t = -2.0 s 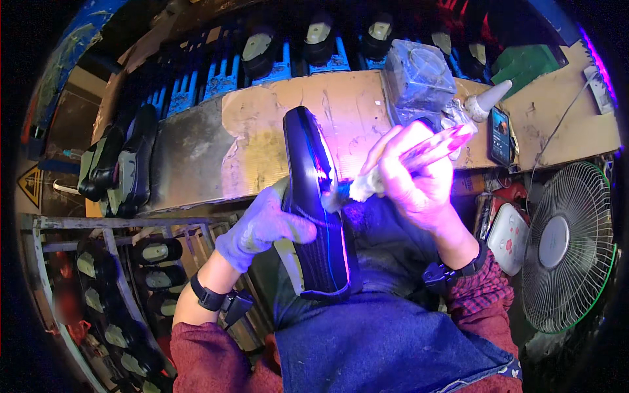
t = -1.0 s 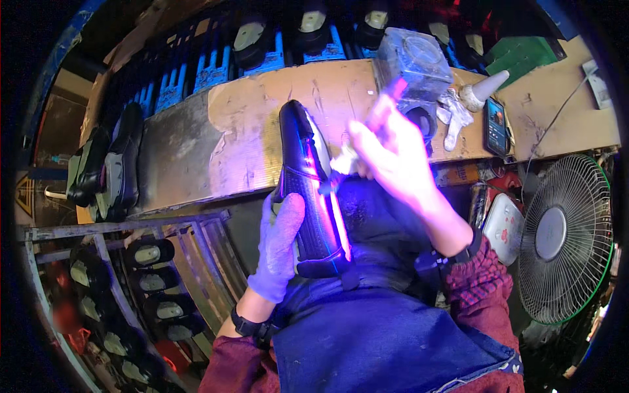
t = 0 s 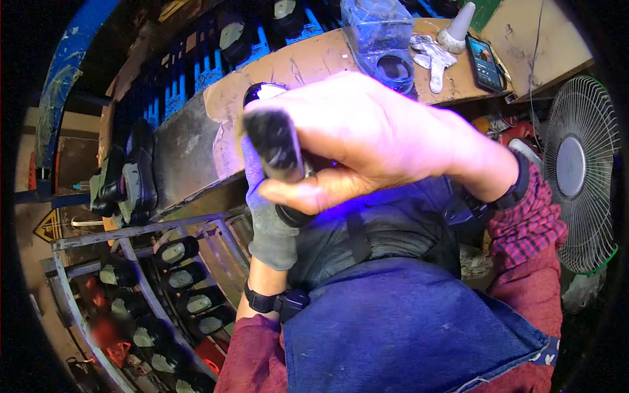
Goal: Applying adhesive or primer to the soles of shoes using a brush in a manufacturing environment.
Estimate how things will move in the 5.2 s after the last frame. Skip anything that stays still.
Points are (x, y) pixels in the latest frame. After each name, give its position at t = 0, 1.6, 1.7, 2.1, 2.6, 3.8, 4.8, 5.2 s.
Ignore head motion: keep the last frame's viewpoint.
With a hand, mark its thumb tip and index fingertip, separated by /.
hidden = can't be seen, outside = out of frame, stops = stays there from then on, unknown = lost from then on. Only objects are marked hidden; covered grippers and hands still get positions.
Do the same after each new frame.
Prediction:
adhesive brush with taped handle: (277, 147) (400, 35) (391, 27) (395, 35) stops
white cloth glove rag: (432, 59) (432, 59) (432, 59) (445, 57) (257, 142) (418, 51) stops
black shoe on a last: (265, 98) (233, 151) (233, 154) (235, 160) (237, 146) (214, 46) stops
left hand: (245, 148)/(247, 119) (234, 160)/(252, 141) (255, 157)/(247, 144) (270, 157)/(254, 143) (271, 143)/(242, 119) (261, 104)/(276, 105) (346, 138)/(360, 145) (141, 157)/(116, 162)
right hand: (281, 193)/(266, 152) (385, 39)/(398, 36) (383, 37)/(397, 36) (453, 68)/(456, 61) (261, 163)/(285, 151) (287, 10)/(282, 25) (280, 20)/(285, 33) (336, 47)/(337, 59)

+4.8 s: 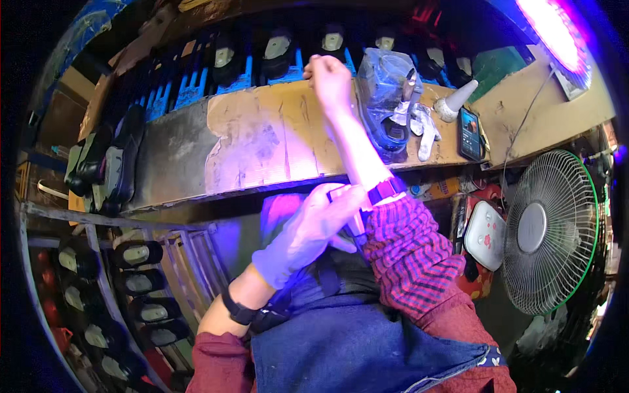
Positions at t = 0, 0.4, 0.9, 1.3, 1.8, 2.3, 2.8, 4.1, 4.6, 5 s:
adhesive brush with taped handle: (404, 103) (404, 103) (404, 103) (404, 103) (404, 101) (409, 110) (426, 125) (297, 117) (320, 143) (353, 173)
black shoe on a last: (123, 160) (123, 160) (123, 160) (123, 160) (141, 137) (184, 154) (206, 94) (284, 211) (284, 216) (288, 214)
left hand: (347, 189)/(353, 196) (132, 150)/(104, 145) (125, 160)/(106, 134) (131, 158)/(123, 131) (137, 158)/(127, 131) (187, 173)/(181, 118) (238, 130)/(189, 100) (282, 234)/(261, 193) (282, 220)/(262, 186) (270, 203)/(267, 184)
right hand: (307, 58)/(306, 72) (351, 102)/(348, 112) (446, 87)/(436, 95) (430, 91)/(424, 103) (391, 96)/(409, 107) (406, 111)/(412, 110) (416, 126)/(420, 124) (292, 114)/(299, 119) (314, 137)/(319, 139) (339, 166)/(345, 166)

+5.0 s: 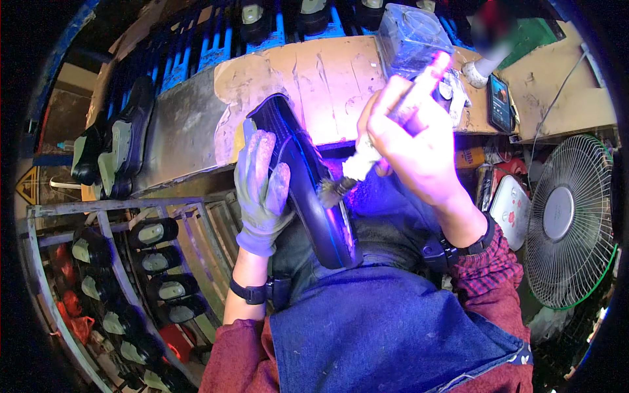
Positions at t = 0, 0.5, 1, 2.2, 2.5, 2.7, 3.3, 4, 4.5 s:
adhesive brush with taped handle: (383, 133) (444, 220) (374, 33) (456, 90) (360, 111) (330, 57) (361, 147) (409, 154) (379, 91)
black shoe on a last: (305, 182) (284, 160) (305, 177) (305, 159) (307, 158) (308, 156) (309, 161) (264, 207) (268, 179)
left hand: (286, 168)/(281, 147) (286, 158)/(254, 109) (324, 232)/(311, 156) (279, 172)/(310, 165) (290, 170)/(319, 169) (291, 170)/(317, 166) (289, 164)/(329, 152) (250, 180)/(250, 145) (286, 173)/(282, 150)
right hand: (365, 125)/(371, 126) (413, 249)/(423, 204) (359, 16)/(368, 19) (460, 83)/(460, 85) (350, 104)/(362, 106) (317, 53)/(335, 60) (340, 172)/(352, 169) (367, 234)/(350, 182) (350, 199)/(333, 149)

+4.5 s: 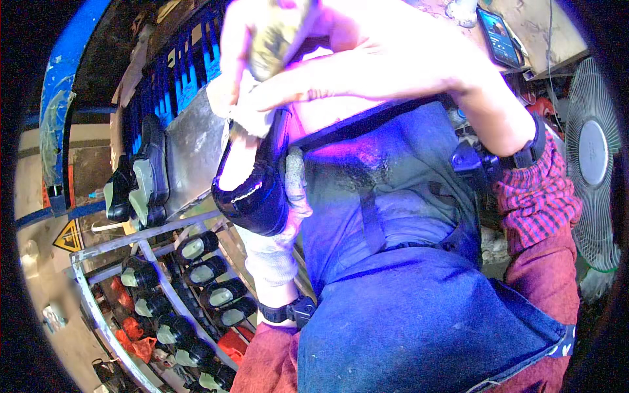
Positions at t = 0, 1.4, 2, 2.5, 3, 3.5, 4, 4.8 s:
adhesive brush with taped handle: (267, 69) (443, 21) (418, 32) (453, 51) (301, 77) (298, 85) (348, 119) (334, 136)
black shoe on a last: (254, 177) (133, 76) (205, 46) stops
black shoe on a last: (150, 165) (150, 165) (187, 142) (284, 153) (294, 168) (292, 171) (299, 174) (250, 144)
left hand: (284, 165)/(273, 145) (178, 62)/(167, 81) (204, 172)/(159, 133) (286, 153)/(261, 131) (309, 197)/(287, 161) (308, 195)/(284, 158) (290, 161)/(284, 148) (294, 179)/(239, 109)
right hand: (260, 186)/(243, 142) (455, 16)/(450, 10) (411, 31)/(417, 27) (442, 42)/(440, 44) (283, 71)/(298, 73) (283, 77)/(296, 80) (319, 114)/(335, 119) (325, 220)/(324, 111)

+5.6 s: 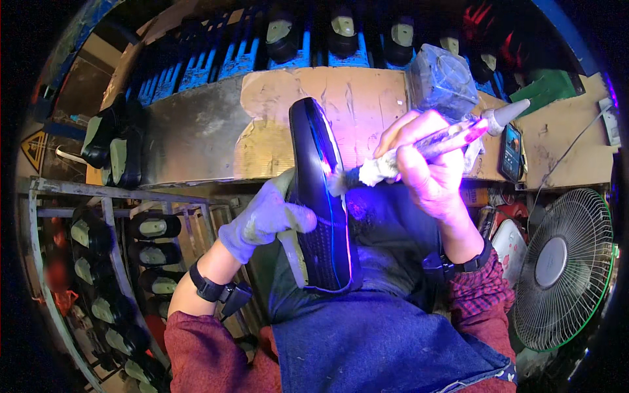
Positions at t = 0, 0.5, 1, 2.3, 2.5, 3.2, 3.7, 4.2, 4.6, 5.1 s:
adhesive brush with taped handle: (408, 157) (464, 132) (388, 159) (357, 264) (393, 207) (444, 121) (457, 129) (394, 45) (347, 62) (484, 130)
black shoe on a last: (320, 196) (304, 194) (322, 186) (269, 234) (259, 214) (244, 92) (238, 23) (255, 38) stops
left hand: (315, 225)/(333, 181) (271, 201)/(309, 187) (307, 188)/(329, 189) (289, 198)/(292, 160) (296, 205)/(278, 164) (240, 79)/(253, 78) (265, 30)/(246, 36) (386, 200)/(381, 179) (416, 222)/(419, 227) (100, 106)/(87, 120)
right hand: (391, 154)/(398, 151) (459, 125)/(467, 129) (384, 144)/(389, 153) (413, 282)/(407, 236) (390, 220)/(383, 182) (455, 116)/(453, 110) (468, 128)/(468, 124) (390, 40)/(394, 39) (335, 66)/(346, 50) (499, 130)/(493, 123)

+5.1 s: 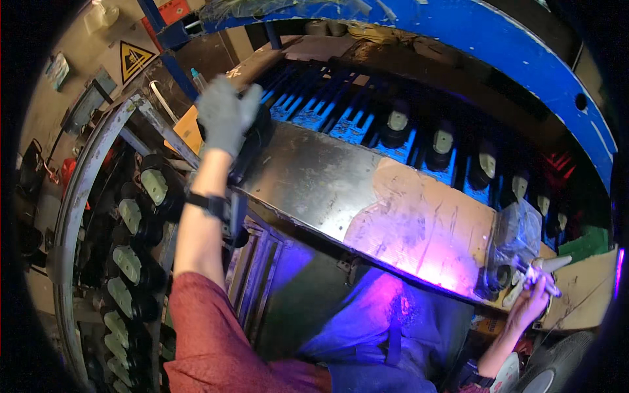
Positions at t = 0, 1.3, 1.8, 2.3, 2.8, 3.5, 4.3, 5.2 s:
adhesive brush with taped handle: (533, 275) (533, 281) (527, 279) (515, 273) (524, 276) (519, 278) (457, 244) (477, 303)
black shoe on a last: (246, 142) (415, 234) (415, 234) (415, 234) (415, 234) (449, 200) (397, 292) (401, 296)
black shoe on a last: hidden (251, 128) (369, 196) stops
black shoe on a last: hidden hidden hidden (226, 117) (356, 157) (341, 167) stops
left hand: (253, 91)/(231, 91) (252, 138)/(234, 131) (326, 149)/(306, 129) (254, 153)/(237, 148) (371, 186)/(353, 146) (444, 235)/(449, 165) (397, 308)/(410, 287) (401, 286)/(414, 281)
right hand: (543, 278)/(541, 271) (536, 278)/(535, 275) (528, 276)/(526, 272) (520, 271)/(520, 269) (522, 272)/(522, 270) (517, 276)/(519, 274) (459, 229)/(458, 235) (475, 292)/(477, 299)

